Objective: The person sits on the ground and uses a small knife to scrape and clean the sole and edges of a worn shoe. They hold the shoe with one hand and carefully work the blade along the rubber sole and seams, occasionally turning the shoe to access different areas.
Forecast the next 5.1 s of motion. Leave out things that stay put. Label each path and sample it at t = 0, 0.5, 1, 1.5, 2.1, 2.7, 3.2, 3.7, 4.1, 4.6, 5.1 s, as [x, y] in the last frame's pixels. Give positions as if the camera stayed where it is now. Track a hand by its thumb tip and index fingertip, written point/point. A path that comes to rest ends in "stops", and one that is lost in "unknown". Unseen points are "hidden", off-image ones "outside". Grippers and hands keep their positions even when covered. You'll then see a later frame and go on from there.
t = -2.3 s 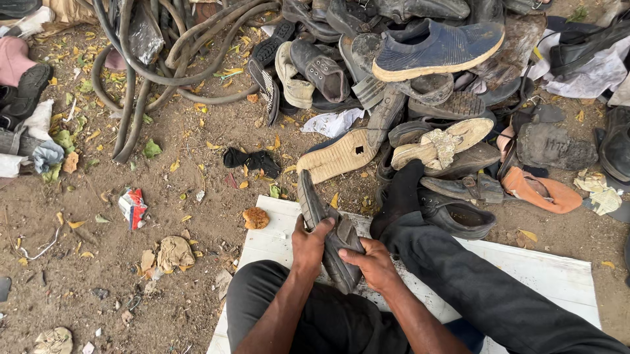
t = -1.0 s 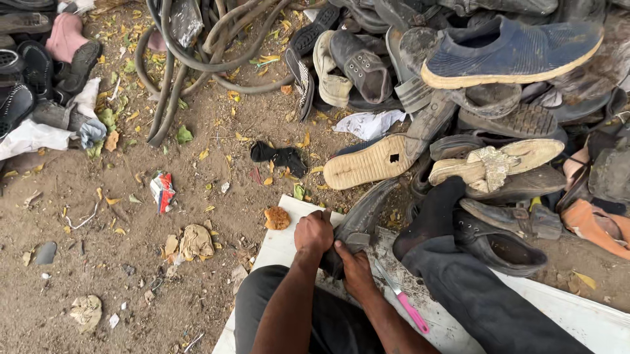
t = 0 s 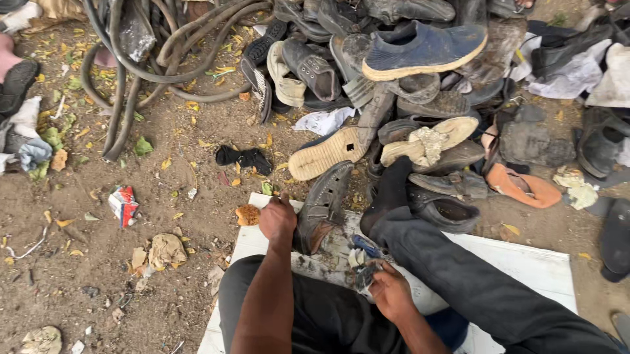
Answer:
worn dark brown sandal-style shoe: [323, 208] [317, 202] [324, 205] [329, 212] [335, 237] [325, 236] [325, 235] [332, 231] [331, 228] [330, 230] [319, 241]
small knife with pink handle: [371, 270] [371, 270] [371, 270] [371, 270] [371, 270] [371, 270] [371, 270] [371, 270] [369, 257] [396, 251] [412, 240]
crumpled dark blue scrap: [366, 267] [444, 235] [519, 266] stops
left hand: [285, 193]/[281, 203] [324, 240]/[316, 227] [325, 232]/[324, 232] [320, 219]/[317, 234] [365, 228]/[370, 221] [351, 220]/[357, 215] [347, 223]/[350, 217] [358, 214]/[363, 209] [356, 206]/[357, 202] [356, 207]/[357, 204] [365, 221]/[362, 225]
right hand: [373, 274]/[366, 262] [464, 267]/[457, 255] [389, 278]/[388, 256] [330, 244]/[331, 233] [375, 218]/[375, 206] [354, 201]/[355, 205] [350, 200]/[347, 208] [366, 192]/[366, 206] [371, 261]/[375, 249] [396, 265]/[398, 261] [402, 253]/[398, 247]

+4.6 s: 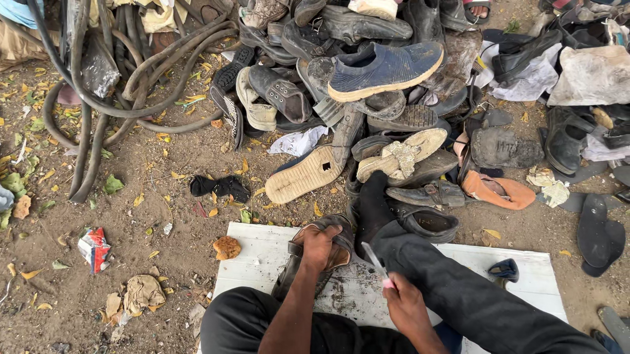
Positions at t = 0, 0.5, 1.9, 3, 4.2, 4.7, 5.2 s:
worn dark brown sandal-style shoe: [315, 254] [306, 264] [314, 257] [305, 270] [303, 272] [306, 267] [309, 265]
small knife with pink handle: [382, 273] [397, 262] [382, 257] [377, 284] [366, 260] [370, 285] [367, 281]
left hand: [340, 228]/[341, 225] [351, 239]/[349, 244] [357, 241]/[358, 241] [343, 258]/[347, 246] [340, 264]/[338, 252] [345, 246]/[343, 248] [359, 256]/[345, 254]
right hand: [385, 285]/[387, 280] [390, 272]/[385, 266] [377, 267]/[377, 270] [373, 285]/[376, 293] [363, 277]/[364, 284] [360, 289]/[361, 295] [361, 283]/[359, 291]

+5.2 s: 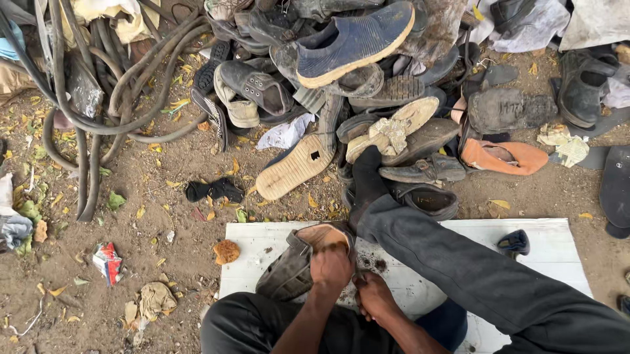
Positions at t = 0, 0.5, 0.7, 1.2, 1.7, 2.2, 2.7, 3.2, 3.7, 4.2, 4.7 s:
worn dark brown sandal-style shoe: [300, 261] [299, 254] [300, 254] [300, 252] [298, 251] [299, 249] [318, 241] [313, 244] [309, 241] [309, 251] [308, 268]
small knife with pink handle: [356, 275] [349, 264] [345, 270] [349, 264] [345, 262] [342, 280] [359, 268] [364, 256] [343, 200] [338, 208] [331, 210]
left hand: [352, 247]/[338, 246] [344, 236]/[331, 247] [345, 235]/[330, 248] [345, 235]/[330, 249] [345, 235]/[332, 247] [344, 235]/[332, 243] [336, 211]/[333, 219] [329, 222]/[332, 217] [322, 232]/[328, 229] [319, 242]/[322, 237] [331, 288]/[334, 286]
right hand: [356, 274]/[355, 283] [345, 267]/[343, 270] [337, 270]/[336, 277] [343, 263]/[342, 266] [341, 266]/[337, 269] [336, 293]/[334, 298] [351, 276]/[348, 281] [348, 252]/[351, 252] [330, 203]/[336, 217] [322, 212]/[331, 226] [324, 218]/[323, 228]

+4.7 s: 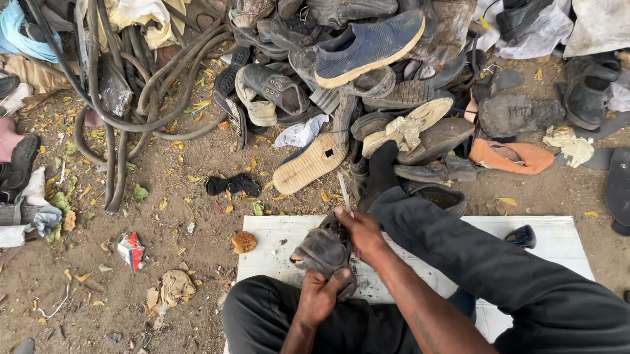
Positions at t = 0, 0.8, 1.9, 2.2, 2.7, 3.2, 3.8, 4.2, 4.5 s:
worn dark brown sandal-style shoe: [325, 254] [332, 271] [346, 247] [345, 247] [352, 250] [351, 253] [342, 243] [341, 238] [339, 243]
small knife with pink handle: [346, 203] [351, 222] [417, 211] [403, 233] [382, 251] [381, 278] [379, 269] [375, 254] [367, 253]
left hand: [347, 271]/[350, 269] [326, 270]/[327, 267] [371, 210]/[370, 218] [364, 212]/[365, 212] [360, 209]/[359, 208] [355, 212]/[356, 211] [376, 235]/[355, 228] [360, 237]/[358, 235] [358, 240]/[355, 234]
right hand: [340, 209]/[339, 220] [345, 231]/[343, 246] [402, 216]/[399, 219] [398, 242]/[395, 244] [380, 251]/[378, 262] [376, 274]/[374, 285] [379, 268]/[372, 274] [374, 259]/[370, 267] [367, 259]/[366, 267]

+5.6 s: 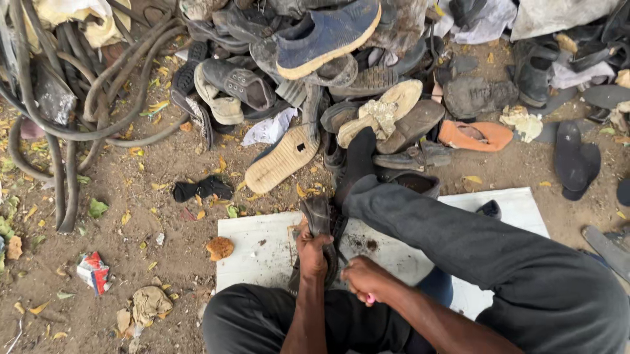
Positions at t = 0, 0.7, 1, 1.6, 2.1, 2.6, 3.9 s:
worn dark brown sandal-style shoe: [316, 242] [316, 243] [314, 254] [319, 257] [303, 262] [294, 249] [293, 246]
small knife with pink handle: [345, 263] [367, 246] [345, 257] [350, 228] [380, 226] [366, 227] [330, 225]
left hand: [331, 239]/[326, 230] [337, 234]/[329, 234] [346, 214]/[313, 199] [321, 225]/[300, 209] [339, 220]/[326, 212] [336, 221]/[326, 208] [319, 220]/[306, 205]
right hand: [346, 272]/[346, 277] [369, 261]/[371, 251] [349, 263]/[346, 249] [355, 240]/[353, 222] [384, 244]/[382, 224] [368, 241]/[365, 233] [333, 233]/[328, 220]

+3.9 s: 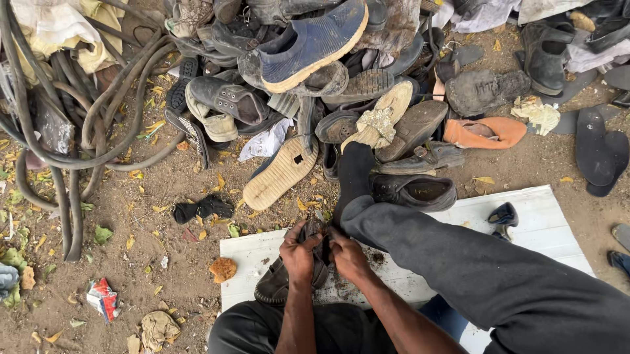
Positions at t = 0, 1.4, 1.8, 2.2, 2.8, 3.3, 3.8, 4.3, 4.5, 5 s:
worn dark brown sandal-style shoe: [293, 264] [273, 264] [275, 270] [285, 273] [301, 265] [299, 282] [294, 298] [269, 304] [274, 304] [278, 305]
small knife with pink handle: [332, 237] [312, 265] [317, 270] [332, 272] [315, 242] [323, 260] [341, 286] [336, 309] [338, 312] [323, 279]
left hand: [318, 235]/[305, 219] [261, 260]/[245, 244] [295, 237]/[273, 235] [322, 243]/[306, 243] [306, 266]/[291, 269] [298, 302]/[282, 307] [285, 325]/[273, 332] [254, 347]/[238, 340] [255, 345]/[239, 342] [266, 351]/outside
right hand: [336, 245]/[330, 232] [313, 278]/[309, 256] [320, 275]/[316, 266] [336, 283]/[331, 268] [325, 254]/[320, 234] [332, 279]/[328, 258] [352, 306]/[345, 282] [354, 332]/[347, 309] [349, 331]/[345, 310] [342, 305]/[334, 286]

